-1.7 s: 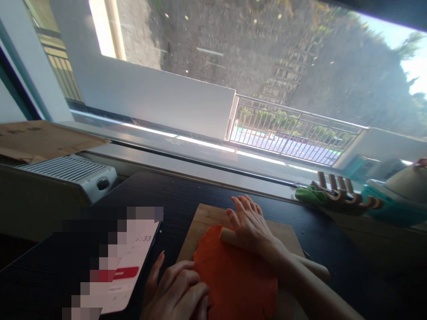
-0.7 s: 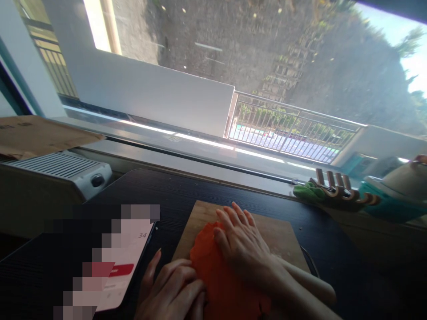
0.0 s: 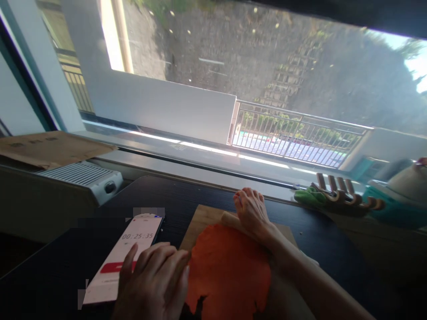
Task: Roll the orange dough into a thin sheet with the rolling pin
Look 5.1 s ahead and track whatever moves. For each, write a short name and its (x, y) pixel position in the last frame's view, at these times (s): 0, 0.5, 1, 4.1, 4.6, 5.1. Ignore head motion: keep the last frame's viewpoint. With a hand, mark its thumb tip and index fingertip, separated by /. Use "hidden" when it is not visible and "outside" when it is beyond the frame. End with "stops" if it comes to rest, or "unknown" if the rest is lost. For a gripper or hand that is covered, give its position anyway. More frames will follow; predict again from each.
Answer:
wooden rolling pin: (268, 241) (281, 238) (273, 242) (265, 247) (263, 242) (261, 230)
orange dough sheet: (228, 270) (233, 277) (221, 268) hidden hidden (225, 261)
left hand: (187, 272)/(191, 259) (205, 251)/(210, 252) (215, 221)/(216, 211) unknown
right hand: (237, 197)/(236, 199) (261, 215)/(264, 228) (262, 225)/(267, 241) (216, 216)/(218, 207) (218, 213)/(219, 206) (226, 196)/(230, 194)

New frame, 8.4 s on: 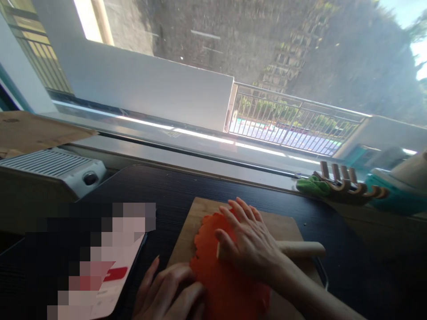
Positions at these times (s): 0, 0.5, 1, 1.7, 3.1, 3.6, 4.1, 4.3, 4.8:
wooden rolling pin: (271, 250) (267, 242) (264, 233) (297, 263) (293, 258) (289, 247) (287, 243) (276, 221) (284, 228)
right hand: (217, 224)/(219, 205) (217, 219)/(219, 201) (224, 204)/(226, 196) (248, 235)/(253, 250) (225, 229)/(229, 207) (223, 225)/(227, 202) (223, 220)/(226, 200) (228, 182)/(232, 174) (268, 208)/(266, 219)

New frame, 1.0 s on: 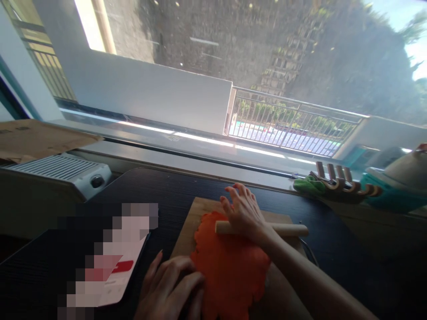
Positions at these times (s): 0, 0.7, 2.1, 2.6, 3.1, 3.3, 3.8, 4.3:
wooden rolling pin: (262, 229) (292, 255) (288, 252) (285, 242) (283, 238) (274, 219) (281, 225) (308, 243)
orange dough sheet: (230, 264) (229, 261) (230, 266) (230, 264) (229, 262) (231, 261) (233, 259) (244, 257)
right hand: (224, 202)/(226, 195) (247, 231)/(251, 246) (225, 226)/(229, 206) (223, 222)/(226, 201) (223, 217)/(226, 199) (228, 183)/(231, 175) (266, 207)/(265, 217) (296, 214)/(285, 225)

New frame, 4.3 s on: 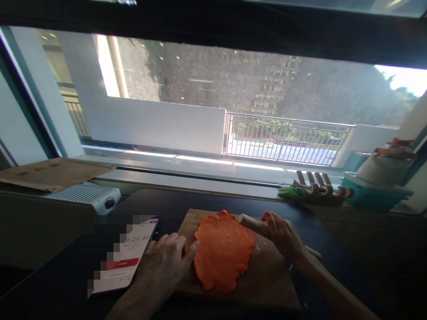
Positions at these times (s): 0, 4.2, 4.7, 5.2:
wooden rolling pin: (279, 237) (253, 248) (251, 242) (250, 237)
orange dough sheet: (223, 250) hidden hidden (217, 256)
right hand: (267, 213)/(263, 225) (210, 219)/(212, 208) (209, 219)/(212, 207) (211, 213)/(213, 203)

